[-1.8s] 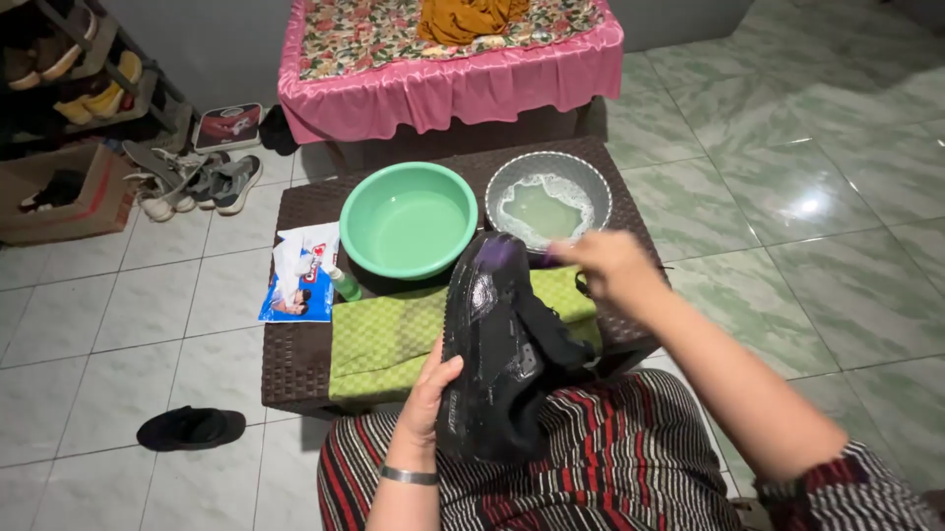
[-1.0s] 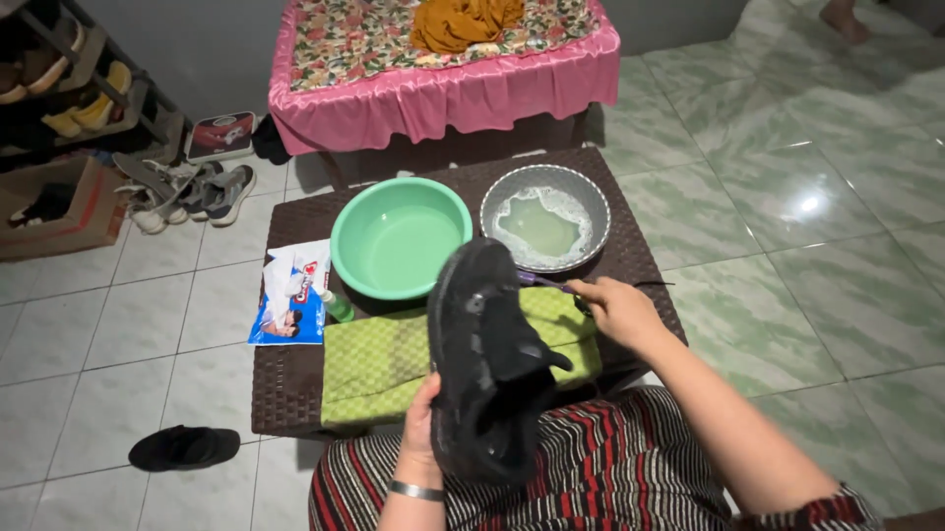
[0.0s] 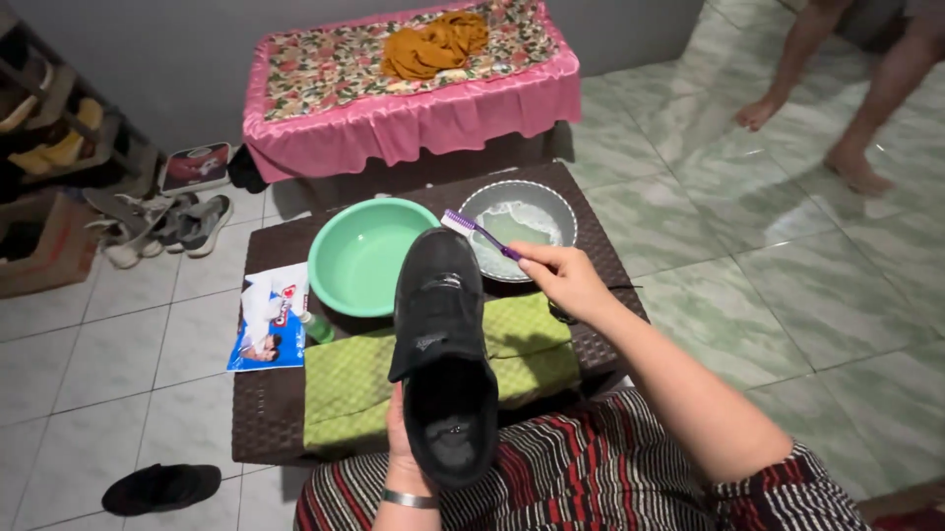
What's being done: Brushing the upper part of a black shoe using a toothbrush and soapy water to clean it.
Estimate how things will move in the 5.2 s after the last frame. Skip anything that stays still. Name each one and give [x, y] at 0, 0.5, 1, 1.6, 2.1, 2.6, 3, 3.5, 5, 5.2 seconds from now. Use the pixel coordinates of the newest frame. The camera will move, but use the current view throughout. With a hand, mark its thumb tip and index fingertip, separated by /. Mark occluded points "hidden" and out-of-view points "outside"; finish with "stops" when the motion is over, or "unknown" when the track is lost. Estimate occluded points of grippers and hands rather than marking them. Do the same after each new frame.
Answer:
black sneaker: [444, 354] [436, 345] [461, 360] [473, 364] [478, 363] [474, 365] [467, 371] [454, 375] [384, 359] [393, 362]
purple toothbrush: [492, 240] [486, 297] [494, 263] [507, 254] [480, 299] [484, 280] [477, 272] [493, 246] [453, 344] [463, 273]
left hand: [401, 384]/[432, 366] [396, 374]/[434, 356] [421, 380]/[447, 362] [455, 385]/[426, 344] [464, 392]/[433, 348] [453, 406]/[429, 358] [432, 408]/[431, 369] [409, 410]/[422, 379] [362, 370]/[423, 346] [370, 371]/[446, 352]
right hand: [524, 263]/[512, 243] [522, 316]/[506, 297] [548, 279]/[519, 265] [572, 281]/[535, 253] [527, 297]/[499, 294] [545, 291]/[508, 273] [533, 293]/[500, 268] [541, 270]/[518, 250] [492, 350]/[465, 341] [492, 296]/[473, 279]

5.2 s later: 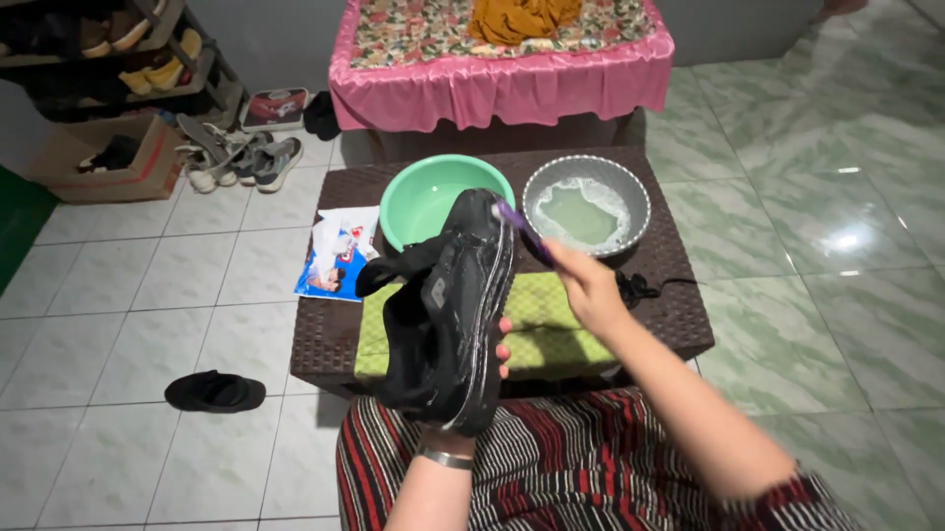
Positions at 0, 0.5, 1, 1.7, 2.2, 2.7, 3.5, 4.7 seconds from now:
black sneaker: [452, 311] [449, 303] [448, 297] [455, 289] [435, 286] [479, 300] [512, 315] [498, 326]
purple toothbrush: [532, 237] [534, 241] [508, 304] [517, 341] [525, 317] [533, 267] [549, 215] [562, 219]
left hand: [430, 315]/[502, 312] [414, 303]/[484, 284] [413, 314]/[484, 275] [421, 304]/[454, 282] [419, 324]/[415, 311] [459, 318]/[430, 291] [477, 349]/[463, 309] [446, 342]/[490, 328]
right hand: [557, 265]/[541, 246] [559, 269]/[545, 248] [544, 337]/[522, 310] [571, 360]/[545, 341] [576, 339]/[552, 319] [586, 288]/[564, 272] [587, 245]/[568, 226] [598, 248]/[583, 229]

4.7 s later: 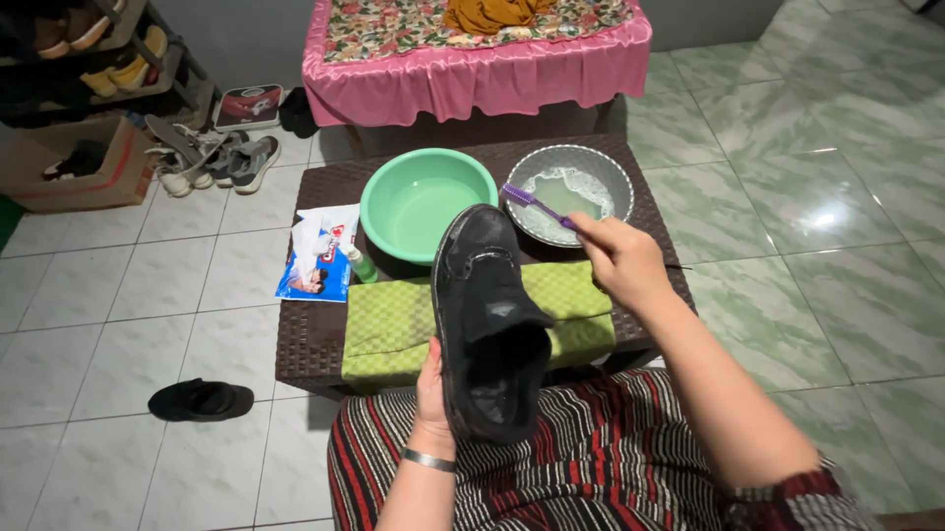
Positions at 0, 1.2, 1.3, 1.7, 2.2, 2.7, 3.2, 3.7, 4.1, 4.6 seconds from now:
black sneaker: [487, 322] [455, 321] [459, 321] [471, 321] [480, 296] [498, 300] [496, 312] [498, 341] [493, 331] [477, 280]
purple toothbrush: [548, 211] [507, 293] [537, 228] [585, 191] [600, 197] [549, 221] [575, 203] [512, 239] [512, 230] [468, 317]
left hand: [435, 340]/[479, 324] [436, 333]/[481, 319] [436, 335]/[481, 321] [432, 333]/[478, 320] [439, 322]/[439, 305] [456, 310]/[455, 288] [447, 313]/[474, 305] [453, 319]/[458, 323] [522, 325]/[494, 330] [442, 300]/[461, 286]
right hand: [585, 239]/[570, 221] [555, 306]/[527, 290] [574, 260]/[557, 240] [610, 217]/[604, 206] [624, 214]/[617, 207] [593, 231]/[576, 229] [567, 253]/[589, 197] [510, 273]/[516, 273] [505, 266]/[509, 261] [503, 329]/[487, 318]

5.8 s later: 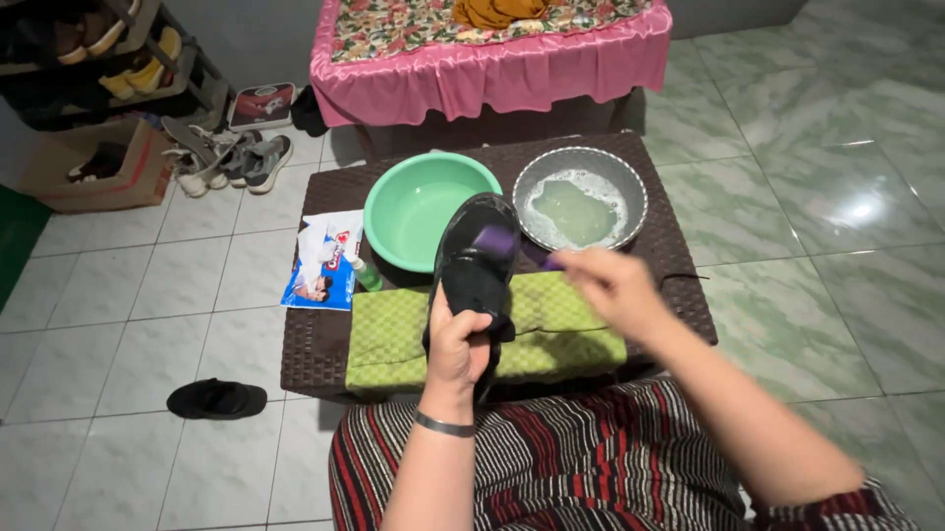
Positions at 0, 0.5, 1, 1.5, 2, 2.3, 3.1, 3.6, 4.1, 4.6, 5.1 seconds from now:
black sneaker: [474, 280] [469, 292] [463, 279] [473, 270] [472, 272] [459, 277] [428, 286] [432, 289] [436, 281] [432, 282] [443, 278]
purple toothbrush: [532, 254] [532, 214] [547, 223] [577, 297] [590, 291] [496, 295] [526, 271] [490, 280] [510, 291] [513, 309] [525, 304]
left hand: [490, 320]/[467, 264] [490, 327]/[467, 279] [447, 306]/[446, 288] [420, 289]/[451, 261] [446, 290]/[463, 265] [424, 293]/[443, 268] [402, 314]/[418, 283] [405, 317]/[418, 284] [398, 319]/[408, 280] [398, 322]/[406, 280] [404, 327]/[415, 281]
right hand: [570, 277]/[554, 260] [572, 248]/[557, 228] [570, 256]/[562, 237] [602, 340]/[590, 312] [610, 335]/[602, 307] [541, 340]/[521, 310] [557, 314]/[535, 282] [535, 321]/[512, 291] [552, 335]/[530, 305] [561, 351]/[535, 321] [570, 340]/[547, 311]

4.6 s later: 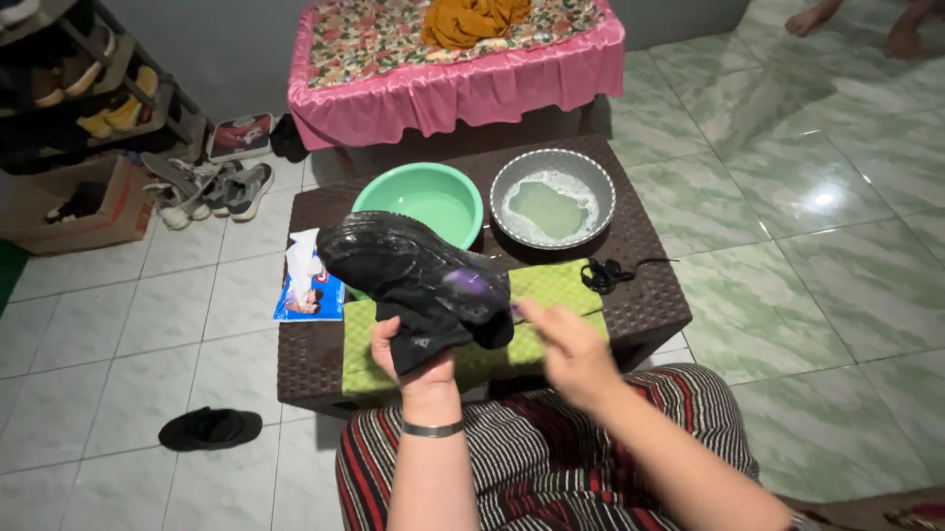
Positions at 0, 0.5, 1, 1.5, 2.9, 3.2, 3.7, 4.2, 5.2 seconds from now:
black sneaker: [421, 280] [431, 275] [462, 284] [457, 295] [396, 287] [401, 292] [421, 290] [429, 279] [429, 302]
purple toothbrush: [499, 298] [511, 293] [518, 257] [509, 262] [535, 271] [540, 263] [495, 285] [504, 269] [496, 319]
left hand: [391, 320]/[395, 281] [396, 323]/[404, 280] [472, 329]/[459, 292] [486, 299]/[471, 293] [390, 293]/[415, 276] [392, 291]/[418, 273] [377, 298]/[405, 278] [369, 309]/[419, 269] [379, 318]/[408, 293]
right hand: [547, 334]/[520, 306] [556, 324]/[532, 298] [569, 277]/[542, 257] [563, 284]/[535, 259] [556, 308]/[545, 284] [557, 301]/[549, 277] [528, 317]/[509, 291] [544, 300]/[527, 277] [539, 348]/[512, 325]

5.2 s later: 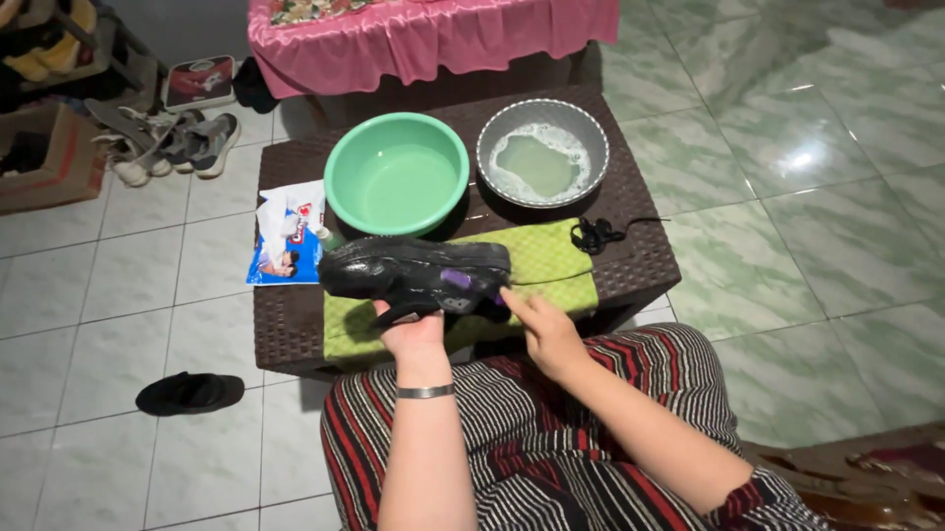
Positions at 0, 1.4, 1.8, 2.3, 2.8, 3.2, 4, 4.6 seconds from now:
black sneaker: [416, 276] [409, 293] [411, 302] [415, 310] [422, 306] [407, 282] [402, 283] [385, 277]
purple toothbrush: [486, 291] [558, 182] [475, 281] [475, 274] [524, 268] [532, 254] [453, 253] [538, 241]
left hand: [364, 293]/[394, 266] [409, 295]/[409, 298] [421, 307]/[413, 287] [404, 301]/[429, 307] [417, 300]/[425, 295] [402, 286]/[408, 284] [432, 290]/[413, 274] [375, 286]/[384, 278]
right hand: [529, 320]/[502, 297] [587, 208]/[582, 198] [515, 312]/[488, 286] [515, 304]/[485, 278] [559, 297]/[536, 278] [565, 292]/[543, 263] [501, 293]/[471, 265] [557, 278]/[548, 253]

